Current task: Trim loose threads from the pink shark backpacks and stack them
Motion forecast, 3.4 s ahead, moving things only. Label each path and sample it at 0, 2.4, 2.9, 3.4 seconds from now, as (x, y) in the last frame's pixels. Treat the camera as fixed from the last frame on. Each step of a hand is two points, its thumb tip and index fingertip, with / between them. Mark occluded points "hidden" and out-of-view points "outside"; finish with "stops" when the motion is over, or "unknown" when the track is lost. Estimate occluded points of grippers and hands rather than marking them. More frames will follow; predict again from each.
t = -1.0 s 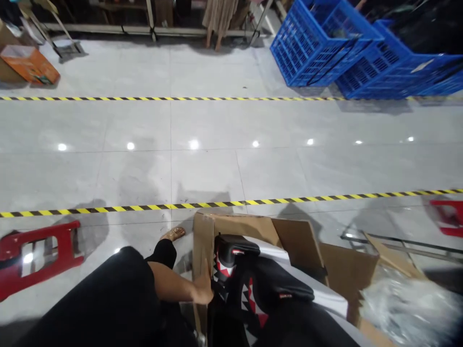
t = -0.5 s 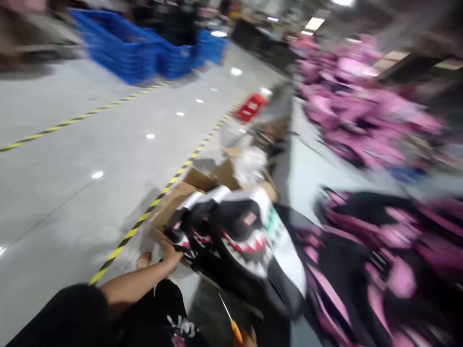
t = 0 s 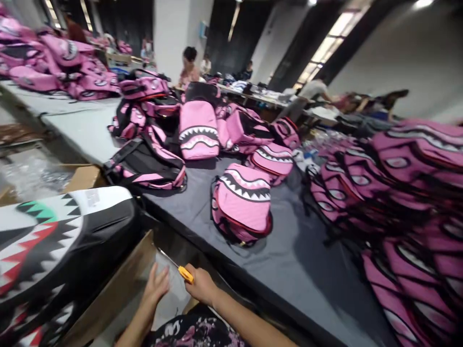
yellow air blow gun: (186, 275) hidden (367, 282) (307, 223)
pink shark backpack: (242, 202) (242, 202) (290, 221) (295, 219)

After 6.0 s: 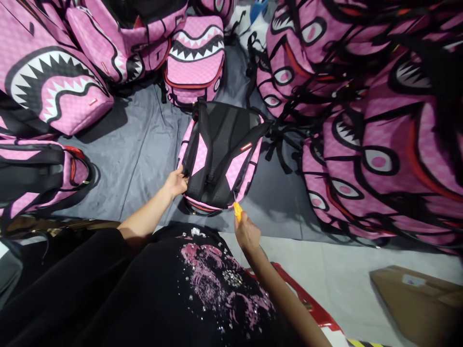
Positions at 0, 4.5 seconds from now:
yellow air blow gun: (238, 211) (239, 226)
pink shark backpack: (221, 157) (210, 159)
left hand: (184, 164)/(193, 169) (211, 139)/(200, 154)
right hand: (237, 218)/(243, 218) (243, 223)/(248, 234)

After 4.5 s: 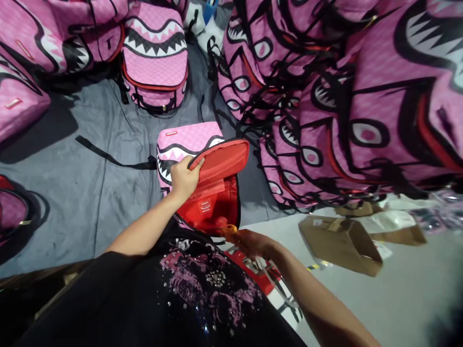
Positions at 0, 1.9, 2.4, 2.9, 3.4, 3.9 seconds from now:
yellow air blow gun: (230, 230) (257, 210) (238, 196) (207, 190) (229, 197) (254, 220)
pink shark backpack: (199, 175) (202, 174) (209, 177) (222, 182) (207, 176) (204, 173)
left hand: (204, 159)/(192, 174) (208, 222)/(207, 223) unknown
right hand: (233, 227)/(240, 237) (242, 213)/(256, 210) (235, 198)/(237, 197) (208, 189)/(215, 193) (227, 191)/(227, 205) (254, 222)/(260, 226)

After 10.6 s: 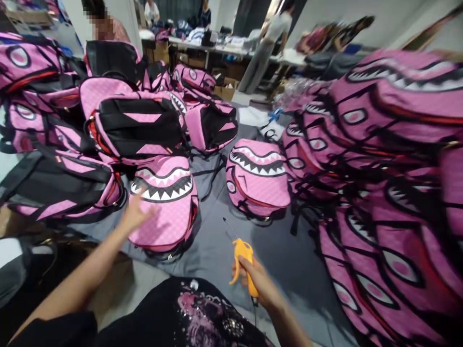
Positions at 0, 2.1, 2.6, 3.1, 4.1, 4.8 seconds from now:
yellow air blow gun: (244, 260) (241, 313) (234, 211) (242, 228) (288, 249) (278, 322)
pink shark backpack: (163, 204) hidden (208, 236) (207, 238) (203, 234) (213, 239)
right hand: (236, 253)/(236, 254) (238, 327)/(230, 307) (231, 224)/(234, 221) (237, 238)/(243, 235) (283, 266)/(284, 258) (283, 333)/(283, 323)

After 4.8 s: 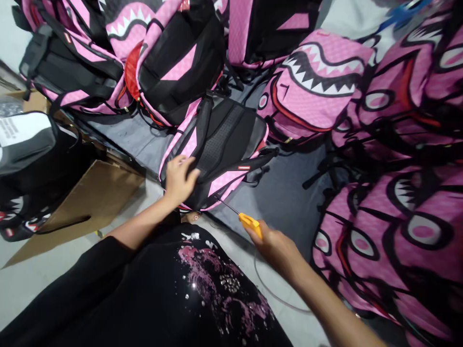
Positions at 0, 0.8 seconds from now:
yellow air blow gun: (250, 225) (219, 200)
pink shark backpack: (216, 151) (205, 157)
left hand: (198, 174)/(195, 163) (180, 163)/(192, 158)
right hand: (250, 230)/(255, 228) (222, 213)/(229, 201)

